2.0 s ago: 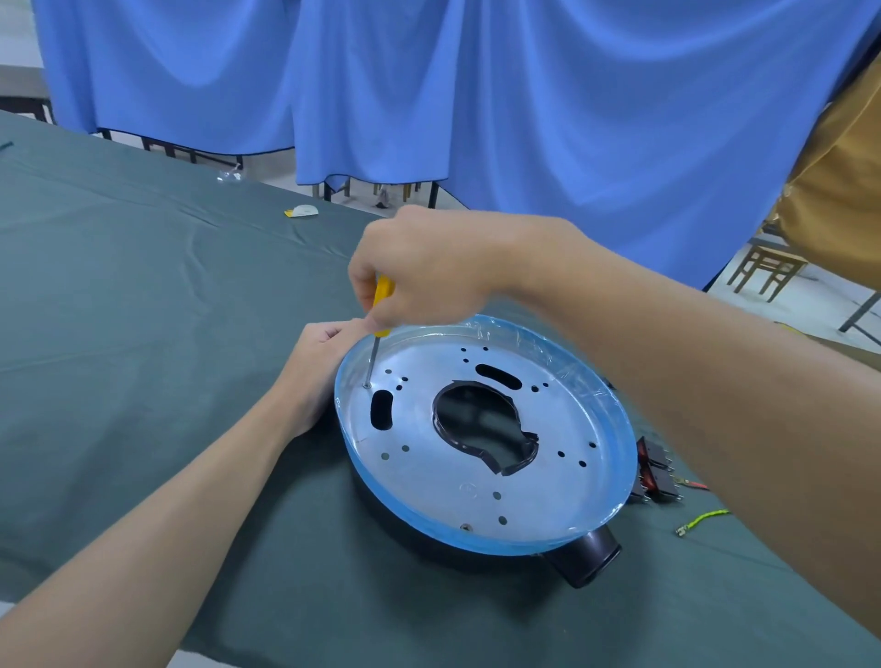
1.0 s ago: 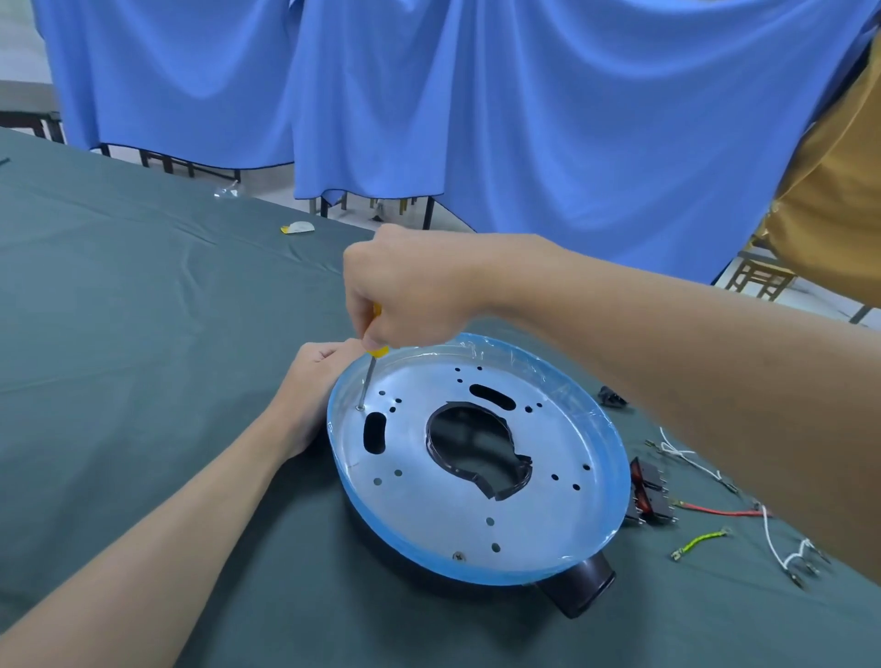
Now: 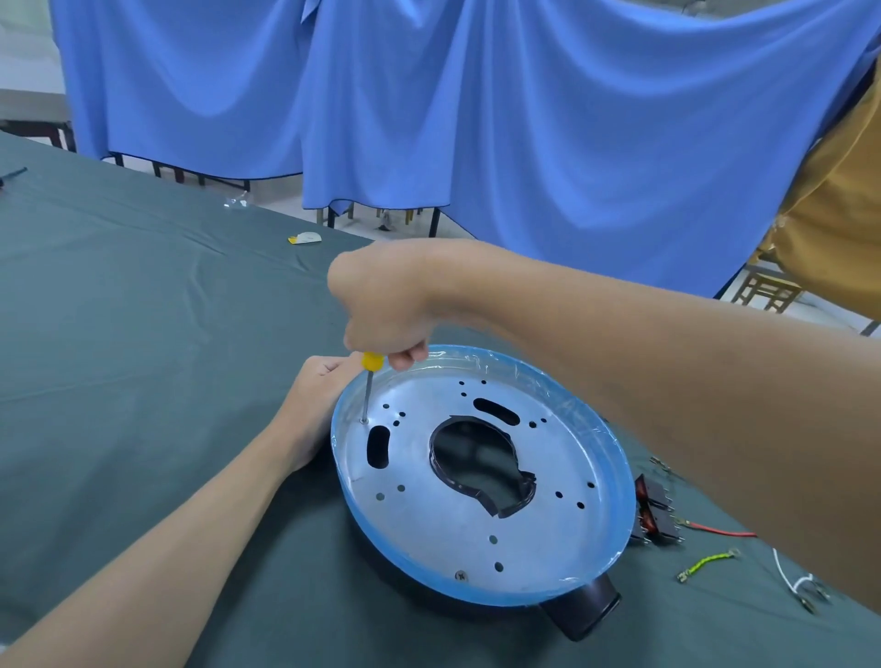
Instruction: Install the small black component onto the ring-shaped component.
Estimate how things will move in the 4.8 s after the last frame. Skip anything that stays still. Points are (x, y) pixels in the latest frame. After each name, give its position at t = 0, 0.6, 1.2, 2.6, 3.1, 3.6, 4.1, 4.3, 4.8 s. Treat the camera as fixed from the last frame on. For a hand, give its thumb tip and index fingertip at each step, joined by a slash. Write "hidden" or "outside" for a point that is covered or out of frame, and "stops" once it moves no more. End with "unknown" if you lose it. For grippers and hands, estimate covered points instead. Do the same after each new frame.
round blue metal pan with black ring base: (482, 477) (484, 476) (484, 474) (495, 489) (496, 485) (495, 484) (491, 478) (481, 464) (481, 372)
yellow-handled screwdriver: (372, 362) (378, 362) (385, 366) (403, 358) (398, 348) (399, 358) (522, 315) (592, 343) (654, 349)
left hand: (383, 358)/(327, 382) (368, 431)/(379, 446) (376, 458)/(364, 453) (377, 390)/(384, 392) (378, 386)/(386, 396) (381, 390)/(384, 409) (389, 409)/(389, 410) (374, 397)/(379, 402) (378, 285)/(389, 283)
right hand: (368, 319)/(376, 335) (382, 331)/(382, 348) (365, 334)/(394, 351) (403, 334)/(407, 362) (383, 312)/(402, 322) (396, 313)/(426, 331) (528, 299)/(529, 329) (593, 333)/(583, 342) (645, 340)/(634, 347)

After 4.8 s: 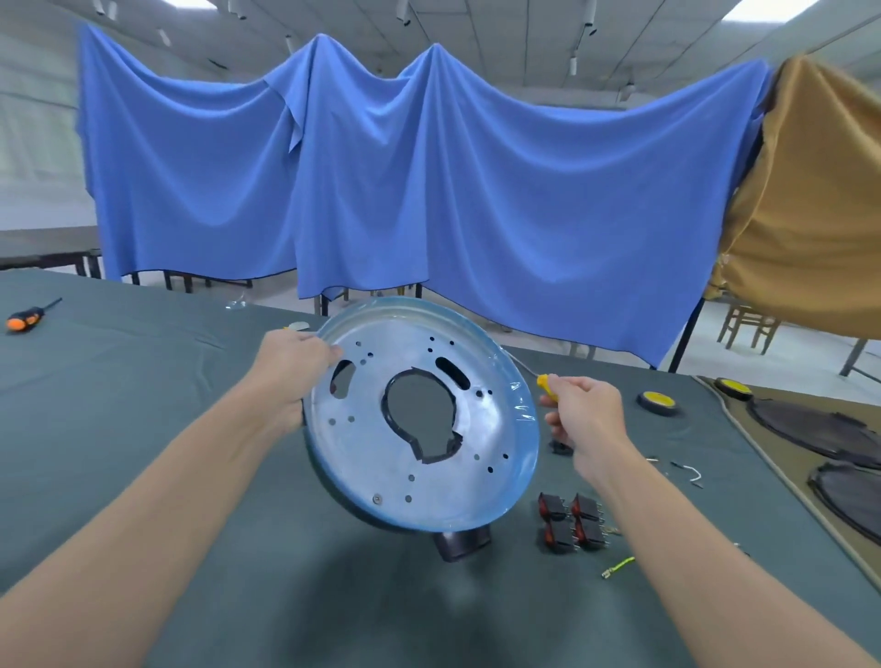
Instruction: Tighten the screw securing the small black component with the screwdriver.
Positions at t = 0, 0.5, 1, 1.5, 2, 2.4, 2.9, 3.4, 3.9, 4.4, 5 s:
round blue metal pan with black ring base: (420, 417) (411, 379) (392, 371) (393, 418) (388, 428) (389, 428) (380, 431) (357, 436) (346, 441) (361, 435) (367, 429)
yellow-handled screwdriver: (544, 383) (561, 396) (544, 422) (547, 439) (537, 438) (539, 445) (542, 454) (544, 464) stops
left hand: (334, 360)/(343, 357) (366, 321)/(380, 276) (346, 388)/(388, 346) (388, 431)/(428, 411) (423, 498)/(422, 444) (425, 479)/(432, 441) (429, 438)/(429, 435) (407, 420)/(409, 419) (429, 441)/(404, 424) (427, 449)/(432, 420) (424, 432)/(407, 436)
right hand: (551, 377)/(543, 384) (566, 395)/(558, 402) (552, 416)/(554, 421) (555, 444)/(557, 443) (551, 450)/(554, 451) (544, 441)/(548, 444) (466, 453)/(469, 450) (434, 467)/(428, 469) (500, 436)/(487, 438) (499, 439)/(492, 441) (488, 450)/(492, 448)

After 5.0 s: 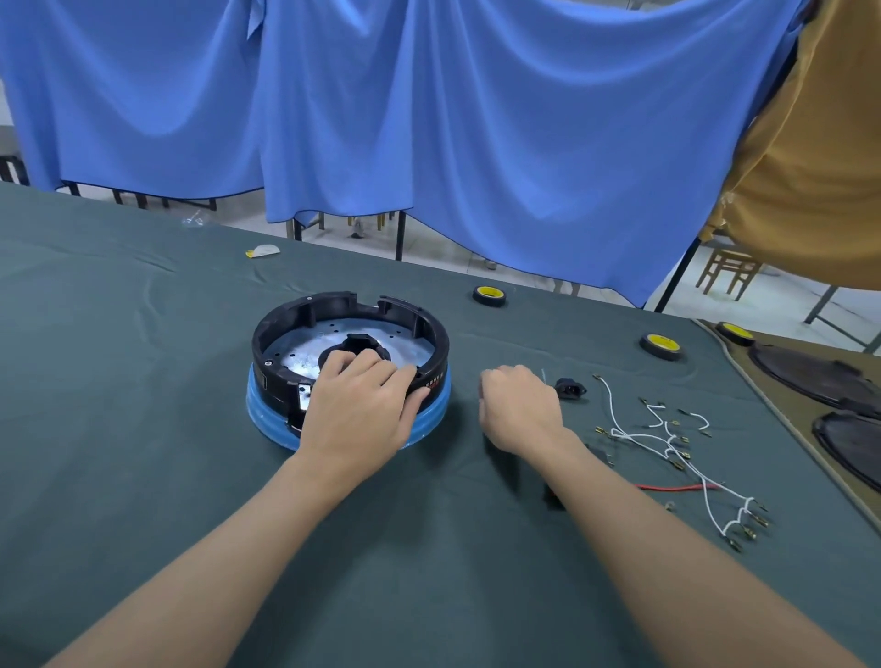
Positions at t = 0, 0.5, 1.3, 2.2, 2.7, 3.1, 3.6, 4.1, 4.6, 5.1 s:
left hand: (418, 377)/(397, 381) (412, 369)/(395, 372) (413, 372)/(398, 373) (414, 372)/(399, 373) (414, 371)/(399, 372) (422, 415)/(405, 374) (414, 434)/(403, 373) (424, 440)/(394, 356) (405, 419)/(394, 350) (402, 415)/(392, 350)
right hand: (487, 396)/(490, 393) (439, 360)/(433, 355) (428, 367)/(418, 365) (432, 373)/(421, 369) (447, 385)/(421, 368) (470, 369)/(472, 359) (489, 363)/(480, 356) (461, 380)/(455, 373) (458, 381)/(456, 375) (508, 387)/(516, 394)

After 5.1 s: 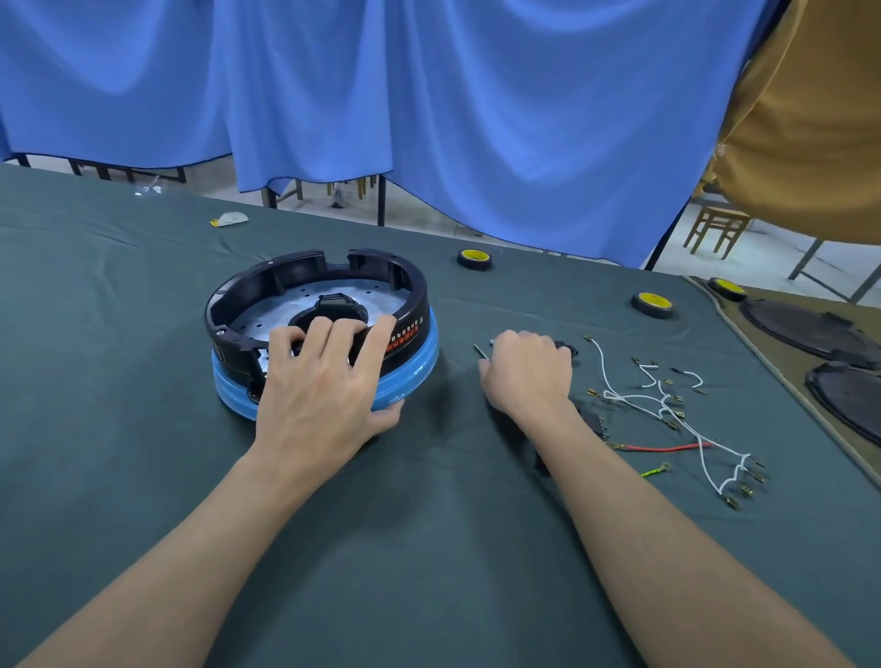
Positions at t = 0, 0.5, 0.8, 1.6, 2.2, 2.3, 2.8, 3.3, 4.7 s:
round blue metal pan with black ring base: (322, 333) (318, 318) (336, 257) (391, 363) (410, 397) stops
long silver screw: (480, 353) (465, 348) (468, 324) (445, 278) (359, 311) (348, 313) (321, 327) (317, 333) (317, 335)
left hand: (382, 387)/(368, 317) (387, 364)/(354, 295) (400, 298)/(331, 212) (290, 259)/(288, 323) (318, 314)/(325, 363) (310, 317)/(332, 366) stops
right hand: (495, 352)/(504, 359) (478, 348)/(484, 355) (485, 316)/(485, 321) (457, 243)/(445, 252) (371, 286)/(353, 272) (360, 290)/(341, 277) (332, 300)/(313, 286) (329, 317)/(312, 328) (331, 315)/(313, 331)

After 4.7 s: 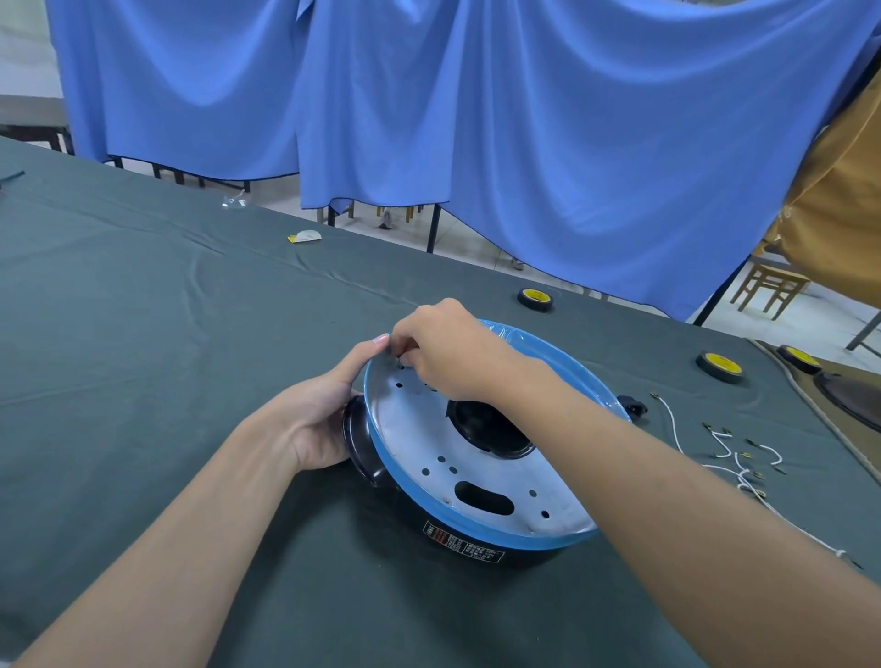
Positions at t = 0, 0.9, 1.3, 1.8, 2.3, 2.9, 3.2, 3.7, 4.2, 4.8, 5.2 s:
yellow-handled screwdriver: (637, 450) (637, 450) (637, 450) (637, 450) (637, 450) (637, 450) (637, 450) (637, 450) (637, 450) (637, 450) (633, 432)
left hand: (397, 345)/(414, 395) (399, 344)/(410, 395) (399, 345)/(412, 396) (399, 346)/(410, 398) (400, 346)/(414, 395) (398, 344)/(411, 396) (397, 344)/(414, 395) (399, 344)/(413, 395) (400, 344)/(413, 394) (399, 353)/(389, 387) (400, 347)/(383, 390)
right hand: (416, 346)/(396, 360) (406, 339)/(399, 351) (407, 351)/(401, 360) (398, 351)/(424, 352) (393, 351)/(427, 356) (411, 355)/(402, 366) (407, 356)/(403, 371) (414, 352)/(401, 366) (393, 351)/(426, 371) (625, 404)/(632, 409) (628, 432)/(647, 442)

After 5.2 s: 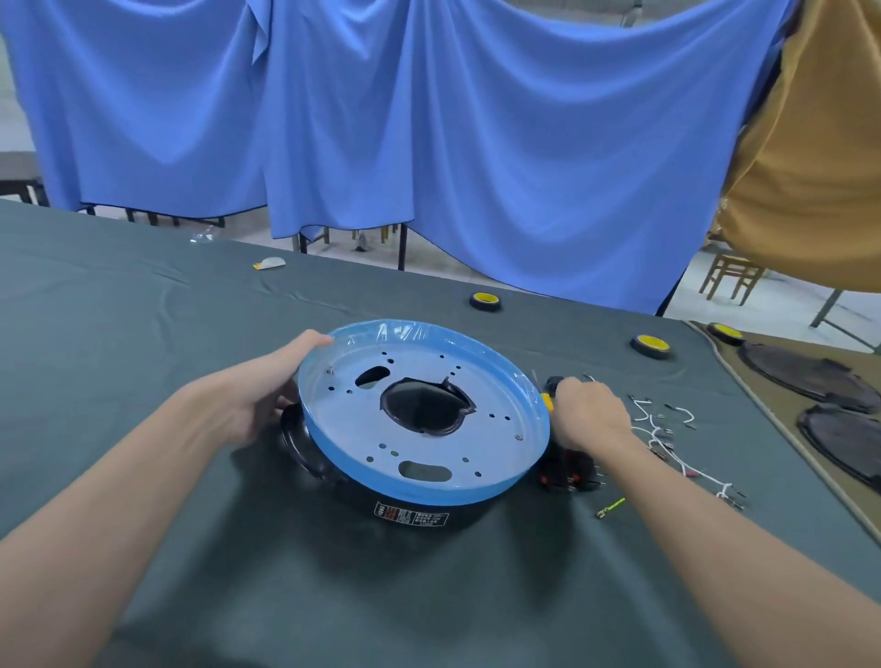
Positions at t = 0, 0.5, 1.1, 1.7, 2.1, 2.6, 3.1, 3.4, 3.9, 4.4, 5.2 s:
round blue metal pan with black ring base: (418, 420) (402, 436) (407, 440) (406, 444) (410, 445) stops
yellow-handled screwdriver: (546, 401) (512, 316) (410, 320) (339, 320) (324, 324) (322, 333) (306, 336) stops
long silver screw: (330, 372) (305, 400) (304, 406) (306, 408) (308, 409) (308, 408) (294, 406) stops
left hand: (338, 346)/(331, 386) (314, 393)/(313, 420) (317, 371)/(304, 431) (319, 352)/(336, 369) (313, 351)/(325, 385) (312, 351)/(324, 388) (314, 353)/(296, 393) (312, 350)/(307, 400) (316, 350)/(288, 392) (314, 352)/(279, 392) (311, 352)/(293, 401)
right hand: (553, 405)/(568, 411) (514, 318)/(529, 351) (411, 305)/(429, 325) (333, 282)/(350, 297) (314, 284)/(330, 293) (313, 296)/(328, 301) (278, 310)/(308, 310) (276, 315)/(285, 303) (271, 324)/(298, 302) (271, 314)/(265, 295) (274, 305)/(272, 298)

